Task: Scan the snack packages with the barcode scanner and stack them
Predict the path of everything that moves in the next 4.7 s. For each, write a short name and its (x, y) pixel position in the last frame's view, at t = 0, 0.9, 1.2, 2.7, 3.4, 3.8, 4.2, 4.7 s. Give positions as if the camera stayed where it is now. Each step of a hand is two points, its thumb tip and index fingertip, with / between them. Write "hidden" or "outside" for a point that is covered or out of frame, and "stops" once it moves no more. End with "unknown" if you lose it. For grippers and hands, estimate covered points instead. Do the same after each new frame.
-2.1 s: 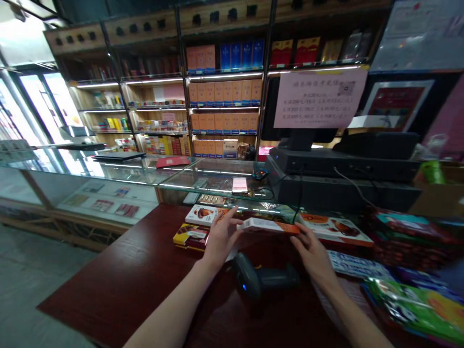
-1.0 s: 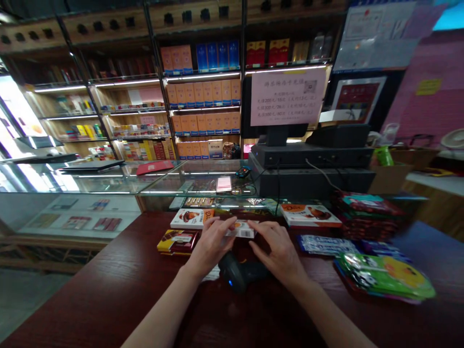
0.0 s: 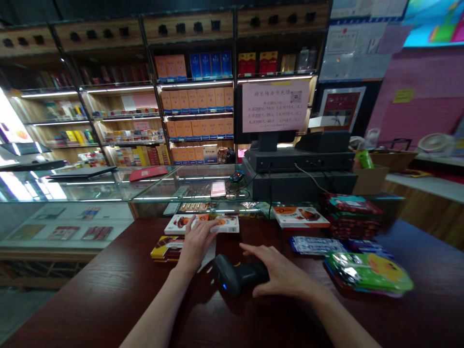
white and orange Dove chocolate box: (222, 224) (219, 223) (218, 223) (220, 222) (243, 232) (241, 228) (238, 225) (231, 218)
black barcode scanner: (239, 276) (252, 256) (254, 249) (244, 277) (248, 278) stops
left hand: (215, 232)/(218, 224) (213, 231)/(215, 222) (213, 231)/(215, 221) (209, 229)/(216, 220) (214, 233)/(221, 227) (212, 229)/(213, 223) (212, 227)/(214, 219) (204, 217)/(206, 218)
right hand: (256, 292)/(241, 245) (265, 267)/(253, 231) (267, 261)/(258, 225) (262, 296)/(240, 252) (270, 243)/(267, 221) (265, 238)/(265, 217) (261, 238)/(264, 217) (256, 232)/(258, 209)

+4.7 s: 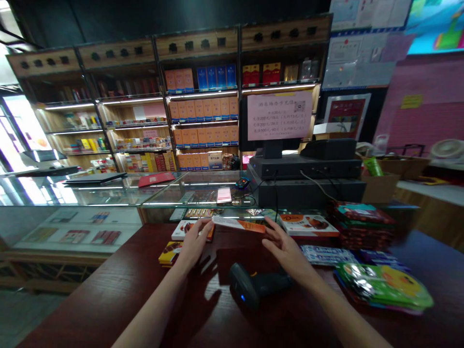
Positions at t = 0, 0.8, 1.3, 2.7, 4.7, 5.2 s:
white and orange Dove chocolate box: (239, 224) (192, 229) (192, 227) stops
left hand: (211, 223)/(213, 224) (171, 226)/(170, 230) (172, 233)/(173, 231) (169, 237)/(171, 228) (292, 231)/(286, 219) (298, 231)/(278, 216)
right hand: (263, 239)/(265, 216) (210, 235)/(207, 212) (214, 241)/(206, 218) (213, 243)/(207, 220) (340, 246)/(326, 222) (346, 249)/(331, 225)

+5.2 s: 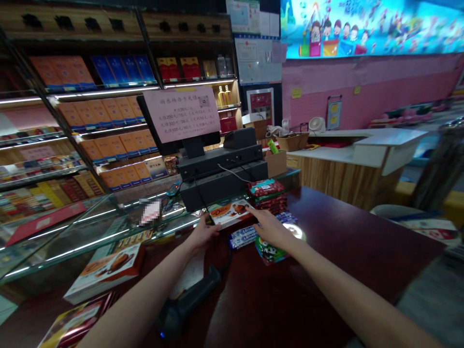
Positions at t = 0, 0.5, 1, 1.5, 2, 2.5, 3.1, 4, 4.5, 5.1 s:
white and orange Dove chocolate box: (230, 213) (229, 221) (218, 222) (194, 233) (158, 254) (140, 265) (122, 270) (126, 269) (130, 265) (129, 266)
left hand: (224, 224)/(210, 215) (215, 231)/(201, 217) (203, 236)/(192, 219) (176, 262)/(166, 225) (145, 282)/(135, 247) (144, 280)/(125, 260) (144, 270)/(120, 258) (124, 280)/(125, 268) (126, 278)/(126, 267) (125, 278)/(125, 264)
right hand: (257, 225)/(246, 208) (253, 227)/(246, 209) (240, 231)/(234, 209) (220, 241)/(213, 211) (189, 259)/(182, 233) (176, 263)/(169, 244) (162, 285)/(149, 258) (180, 272)/(172, 251) (194, 328)/(178, 281) (190, 312)/(169, 284)

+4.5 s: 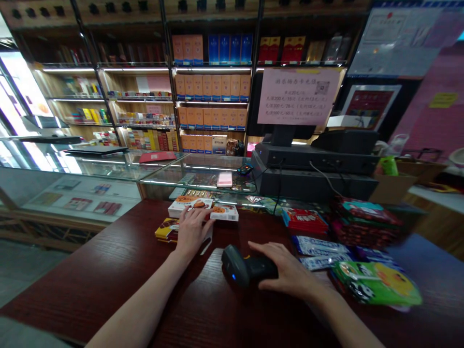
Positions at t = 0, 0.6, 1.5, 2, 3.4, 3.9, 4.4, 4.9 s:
white and orange Dove chocolate box: (223, 212) (222, 212) (220, 211) (221, 211) (243, 228) (242, 226) (240, 224) (240, 222)
black barcode scanner: (246, 268) (246, 262) (266, 249) (267, 249) (246, 274) stops
left hand: (213, 219)/(213, 211) (211, 218)/(213, 208) (209, 217)/(212, 207) (209, 217)/(212, 207) (220, 227)/(226, 221) (218, 225)/(224, 218) (213, 222)/(218, 210) (225, 235)/(216, 210)
right hand: (260, 289)/(250, 244) (258, 275)/(245, 243) (273, 262)/(265, 228) (275, 262)/(266, 227) (270, 238)/(268, 218) (268, 237)/(266, 216) stops

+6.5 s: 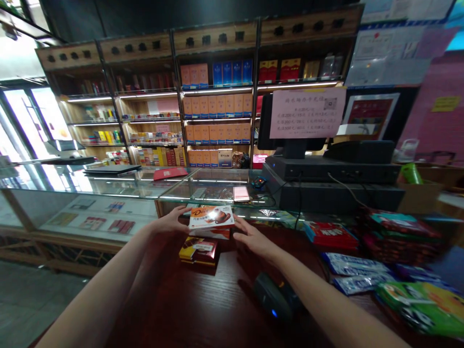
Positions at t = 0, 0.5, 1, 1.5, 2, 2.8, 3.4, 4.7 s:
red wafer snack pack: (331, 234) (331, 234) (331, 234) (331, 234) (331, 234) (331, 234) (331, 234) (322, 235)
left hand: (189, 231)/(192, 209) (191, 229)/(202, 212) unknown
right hand: (232, 236)/(229, 213) (229, 235)/(225, 216) (227, 236)/(223, 217) (226, 236)/(223, 216) (235, 236)/(233, 216) (269, 248)/(262, 223) (325, 244)/(317, 223) (348, 248)/(342, 230)

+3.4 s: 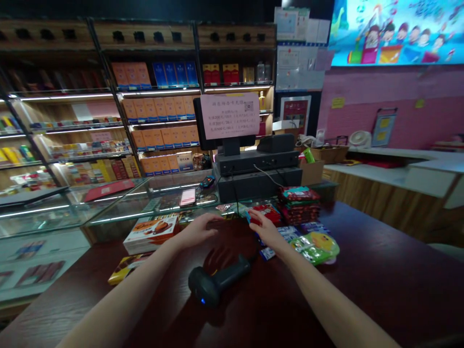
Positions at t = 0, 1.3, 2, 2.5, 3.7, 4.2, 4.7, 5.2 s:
red wafer snack pack: (265, 213) (257, 217) (247, 220) (220, 225) (205, 229) (206, 232) (187, 226) (174, 225)
left hand: (215, 233)/(224, 220) (247, 228)/(245, 215) (233, 228)/(231, 210) (200, 228)/(201, 223) (185, 241)/(186, 219) (183, 241)/(186, 222) (168, 241)/(166, 220) (158, 241)/(153, 221)
right hand: (250, 225)/(246, 209) (272, 223)/(269, 209) (263, 228)/(258, 213) (236, 232)/(232, 218) (223, 223)/(221, 222) (224, 224)/(222, 221) (227, 280)/(211, 245) (225, 290)/(209, 271)

